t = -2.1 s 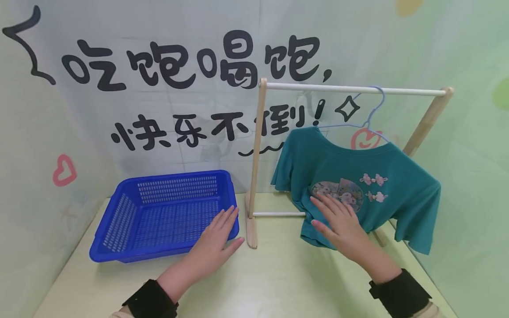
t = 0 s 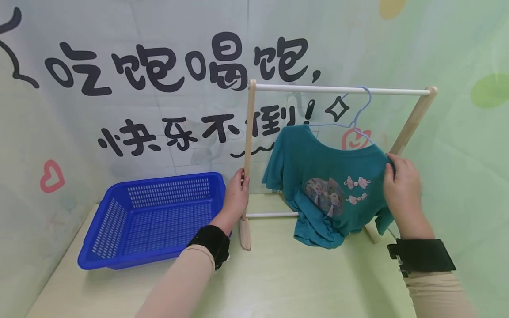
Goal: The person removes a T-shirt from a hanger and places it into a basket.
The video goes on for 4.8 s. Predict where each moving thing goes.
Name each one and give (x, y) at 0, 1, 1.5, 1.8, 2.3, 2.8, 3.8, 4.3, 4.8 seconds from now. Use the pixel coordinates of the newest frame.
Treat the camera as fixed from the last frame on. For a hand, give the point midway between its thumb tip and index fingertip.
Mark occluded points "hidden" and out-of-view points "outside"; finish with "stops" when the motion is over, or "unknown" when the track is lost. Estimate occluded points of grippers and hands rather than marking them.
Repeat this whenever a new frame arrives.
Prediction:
teal T-shirt: (332, 183) (334, 178) (335, 184) (334, 195) (331, 212) (332, 216) (324, 229) (311, 235) (301, 241)
light blue wire hanger: (352, 129) (363, 121) (364, 134) (359, 149) (353, 173) (354, 179) (329, 204) (316, 210) (304, 215)
left hand: (244, 171) (244, 172) (244, 171) (244, 171) (244, 172) (242, 169) (269, 213) (257, 226) (246, 237)
right hand: (379, 158) (389, 158) (389, 170) (388, 180) (388, 195) (388, 200) (366, 213) (350, 214) (335, 216)

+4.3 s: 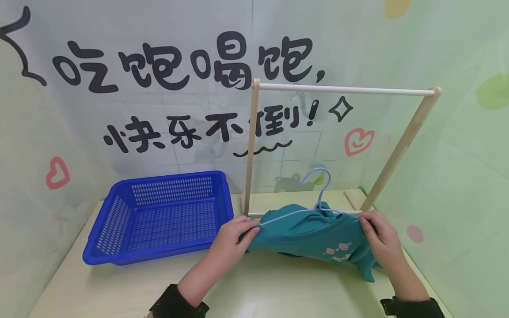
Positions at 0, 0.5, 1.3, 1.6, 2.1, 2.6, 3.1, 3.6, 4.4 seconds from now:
teal T-shirt: (312, 235) (301, 241) (289, 247) (287, 248) (287, 247) (289, 245) (292, 245) (296, 248) (285, 252)
light blue wire hanger: (317, 210) (305, 215) (305, 232) (303, 238) (309, 237) (320, 233) (324, 229) (325, 229) (312, 235)
left hand: (257, 225) (247, 236) (246, 250) (248, 252) (241, 249) (233, 243) (226, 237) (223, 239) (235, 230)
right hand: (352, 216) (336, 217) (300, 228) (300, 233) (308, 230) (320, 227) (325, 223) (327, 223) (313, 229)

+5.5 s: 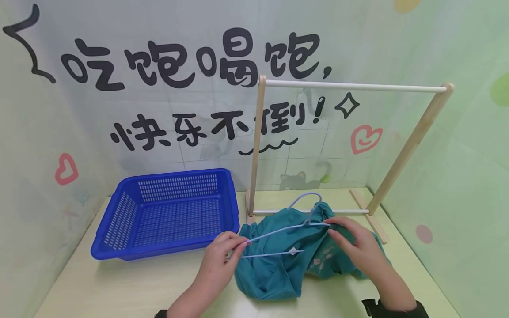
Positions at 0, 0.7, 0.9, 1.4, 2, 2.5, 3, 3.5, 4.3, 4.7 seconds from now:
light blue wire hanger: (306, 230) (300, 230) (296, 228) (288, 227) (275, 224) (267, 221) (260, 206) (261, 207) (282, 224) (293, 224)
left hand: (246, 241) (238, 238) (233, 236) (224, 233) (213, 230) (206, 228) (200, 226) (202, 226) (221, 233) (232, 228)
right hand: (321, 224) (326, 224) (328, 224) (332, 224) (338, 224) (342, 223) (344, 225) (346, 217) (338, 223) (352, 228)

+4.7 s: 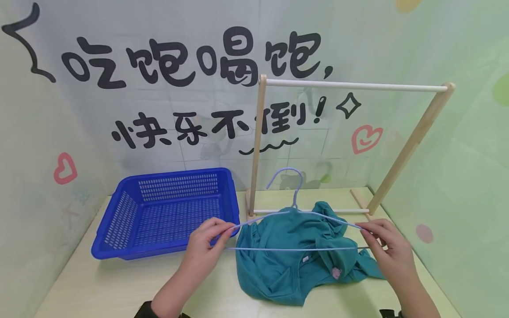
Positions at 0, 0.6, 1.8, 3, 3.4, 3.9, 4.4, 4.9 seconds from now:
light blue wire hanger: (294, 223) (335, 212) (354, 203) (382, 128) (367, 136) (358, 140) stops
left hand: (233, 227) (253, 182) (255, 157) (254, 158) (254, 158) (254, 157) (255, 157) (250, 164)
right hand: (353, 227) (403, 236) (422, 238) (424, 169) (409, 170) (401, 172) (405, 171) (412, 188)

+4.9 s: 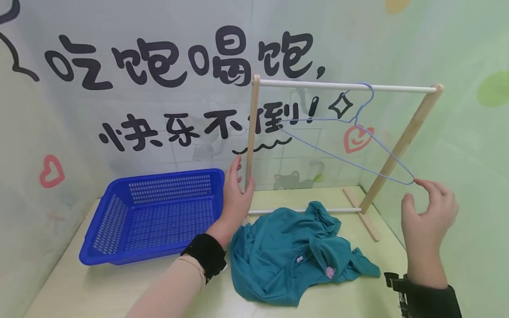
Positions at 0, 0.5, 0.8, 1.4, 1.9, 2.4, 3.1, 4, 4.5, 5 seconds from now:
teal T-shirt: (293, 253) (293, 253) (293, 253) (290, 252) (283, 248) (275, 255) (262, 250) (235, 226) (203, 208) (168, 199)
left hand: (244, 165) (260, 223) (250, 248) (249, 249) (260, 242) (261, 243) (251, 235) (218, 216) (184, 200) (152, 193)
right hand: (402, 187) (359, 213) (335, 231) (317, 231) (290, 233) (272, 242) (269, 244) (293, 241) (301, 237) (302, 236)

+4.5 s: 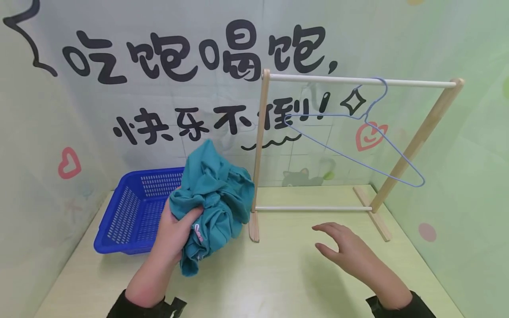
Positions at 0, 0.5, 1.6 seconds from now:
teal T-shirt: (212, 201) (178, 192) (169, 206)
left hand: (193, 194) (162, 186) (153, 196)

